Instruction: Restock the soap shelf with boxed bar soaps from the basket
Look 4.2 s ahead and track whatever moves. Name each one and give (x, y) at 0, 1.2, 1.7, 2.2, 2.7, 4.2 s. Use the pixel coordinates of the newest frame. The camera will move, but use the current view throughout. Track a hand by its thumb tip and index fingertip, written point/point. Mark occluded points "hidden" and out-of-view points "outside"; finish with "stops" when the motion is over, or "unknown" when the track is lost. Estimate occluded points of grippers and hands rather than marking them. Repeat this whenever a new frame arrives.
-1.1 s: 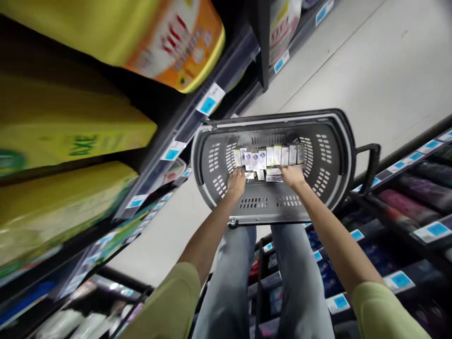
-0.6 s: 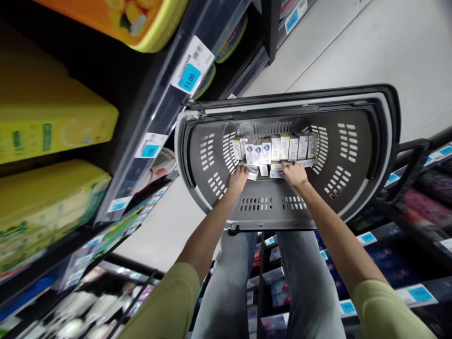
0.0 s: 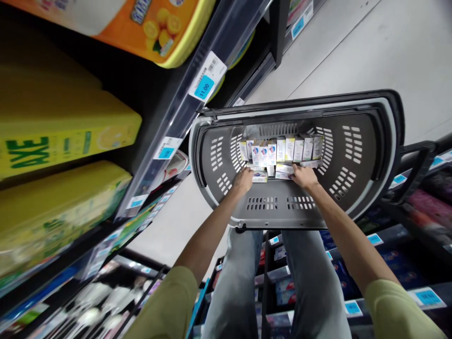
white and yellow soap box: (285, 172) outside hidden hidden hidden hidden
white and yellow soap box: (258, 175) (209, 243) hidden hidden hidden hidden
left hand: (247, 177)/(253, 172) (226, 259)/(187, 215) unknown
right hand: (295, 174)/(294, 168) (330, 333)/(346, 309) unknown

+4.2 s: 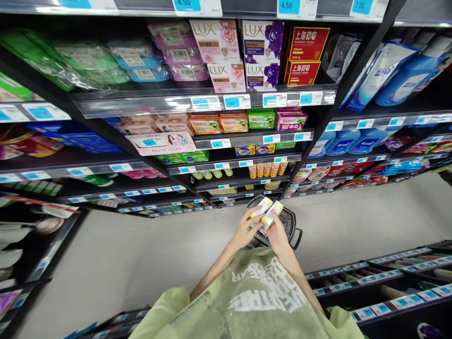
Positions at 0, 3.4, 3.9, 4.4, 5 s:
white and yellow soap box: (261, 207) hidden hidden (120, 145) (87, 95)
right hand: (271, 210)/(266, 209) outside outside outside (126, 110)/(95, 84)

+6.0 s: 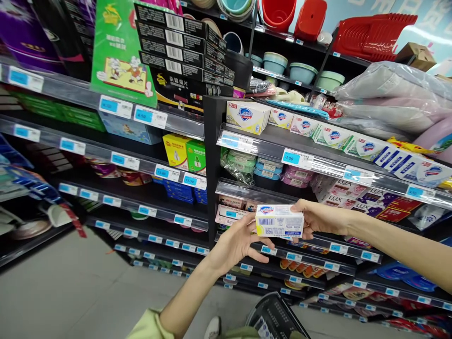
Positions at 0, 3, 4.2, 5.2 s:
left hand: (249, 216)/(269, 216) (270, 298)/(272, 301) outside outside/(278, 336)
right hand: (288, 210)/(287, 229) outside outside outside

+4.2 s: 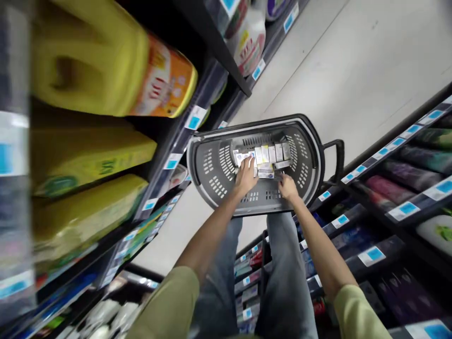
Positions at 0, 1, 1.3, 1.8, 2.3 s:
white and yellow soap box: (266, 171) (259, 171) (267, 166) (265, 167) (265, 197)
white and green soap box: hidden hidden (243, 176) (246, 176) (233, 199)
left hand: (257, 176)/(255, 157) (258, 185)/(250, 160) (242, 185)/(238, 174) (253, 179)/(242, 172) (238, 206)/(230, 190)
right hand: (280, 182)/(277, 175) (264, 172)/(263, 170) (273, 166)/(272, 163) (272, 166)/(271, 162) (265, 210)/(274, 190)

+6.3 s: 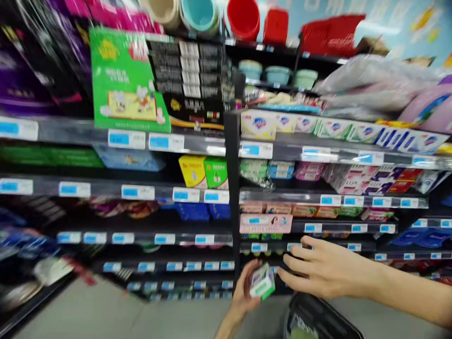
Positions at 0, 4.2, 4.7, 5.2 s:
left hand: (265, 287)/(260, 259) (279, 267)/(289, 268) unknown
right hand: (297, 275)/(277, 276) (286, 295)/(278, 275) unknown

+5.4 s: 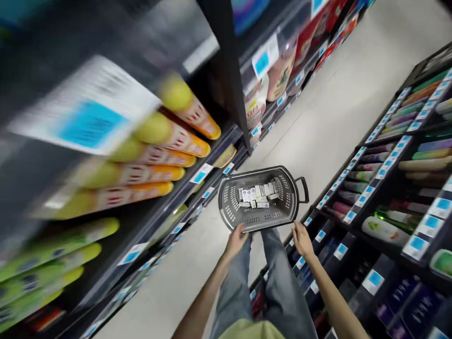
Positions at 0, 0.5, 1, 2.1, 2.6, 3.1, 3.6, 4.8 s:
white and green soap box: hidden hidden (262, 197) (281, 211) (280, 252) outside hidden hidden
white and pink soap box: hidden hidden hidden hidden (244, 228) outside outside outside
left hand: (251, 232)/(247, 225) (261, 196)/(258, 185) (263, 205)/(257, 191) (264, 199)/(264, 185) (245, 244)/(239, 214) outside outside outside
right hand: (293, 230)/(291, 222) (283, 213)/(281, 209) (280, 206)/(280, 204) (282, 212)/(282, 213) (275, 259)/(275, 250) outside unknown

